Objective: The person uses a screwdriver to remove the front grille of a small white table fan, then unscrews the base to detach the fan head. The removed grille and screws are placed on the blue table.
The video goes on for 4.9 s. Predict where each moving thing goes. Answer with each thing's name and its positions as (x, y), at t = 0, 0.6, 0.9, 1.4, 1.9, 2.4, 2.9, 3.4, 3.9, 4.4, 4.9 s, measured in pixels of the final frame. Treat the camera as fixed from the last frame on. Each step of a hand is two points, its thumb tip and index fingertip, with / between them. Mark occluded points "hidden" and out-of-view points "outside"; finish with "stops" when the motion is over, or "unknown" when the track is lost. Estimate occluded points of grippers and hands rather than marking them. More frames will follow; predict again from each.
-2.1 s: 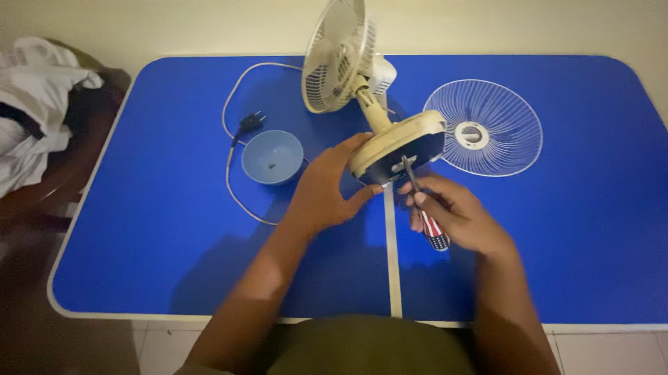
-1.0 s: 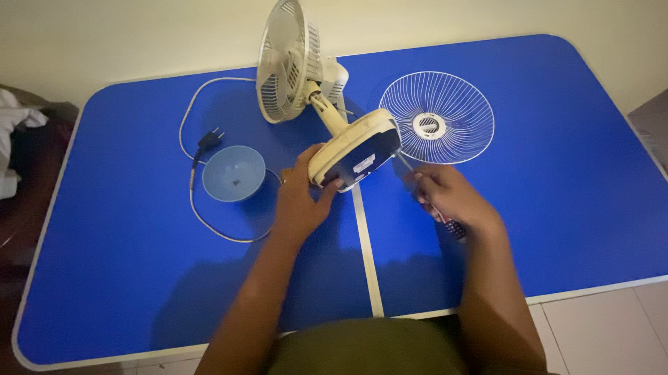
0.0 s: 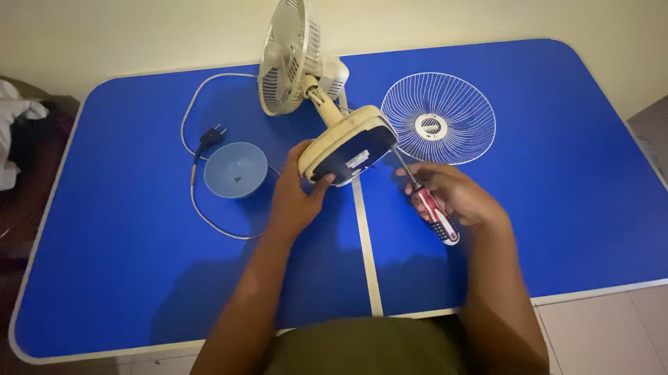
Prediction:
screwdriver with stars-and-stripes handle: (424, 195) (434, 179) (402, 181) (402, 188) (393, 194) (391, 197) (387, 192) (415, 164) (435, 180) stops
left hand: (334, 177)/(312, 142) (324, 188)/(324, 176) (398, 199)/(386, 153) (396, 206)/(395, 178) (393, 211)/(383, 196) (390, 213)/(381, 203) (386, 206)/(378, 192) (375, 199)/(370, 174) (352, 156)/(337, 115) (344, 152)/(322, 121) (347, 157)/(321, 139)
right hand: (427, 189)/(400, 174) (436, 188)/(422, 158) (403, 194)/(391, 171) (447, 141)/(425, 155) (425, 148)/(410, 168) (414, 150)/(400, 173) (414, 148)/(399, 169) (406, 162)/(395, 173) (438, 187)/(431, 185) stops

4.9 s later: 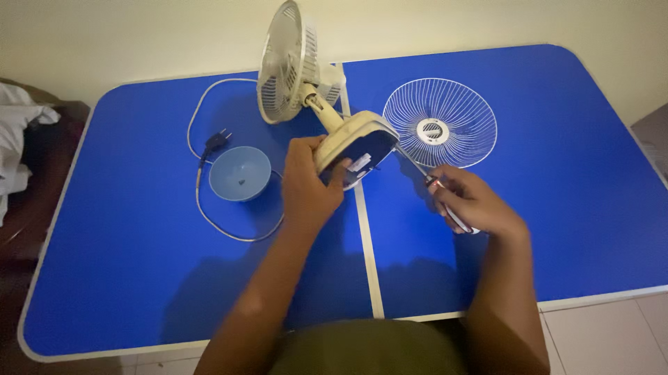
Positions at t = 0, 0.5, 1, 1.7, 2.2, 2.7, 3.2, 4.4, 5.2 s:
small white table fan: (324, 112) (306, 118) stops
screwdriver with stars-and-stripes handle: (433, 183) (424, 174) (415, 169) stops
left hand: (347, 160)/(322, 142) (347, 160)/(321, 141) (336, 157)/(311, 137) (334, 159)/(309, 139) stops
right hand: (433, 188)/(426, 186) (424, 176)/(416, 169) (415, 171)/(407, 160) (420, 169)/(411, 160) (419, 164)/(412, 177) (421, 166)/(415, 178) (417, 167)/(425, 187) (424, 175)/(427, 163) (426, 174)/(429, 179)

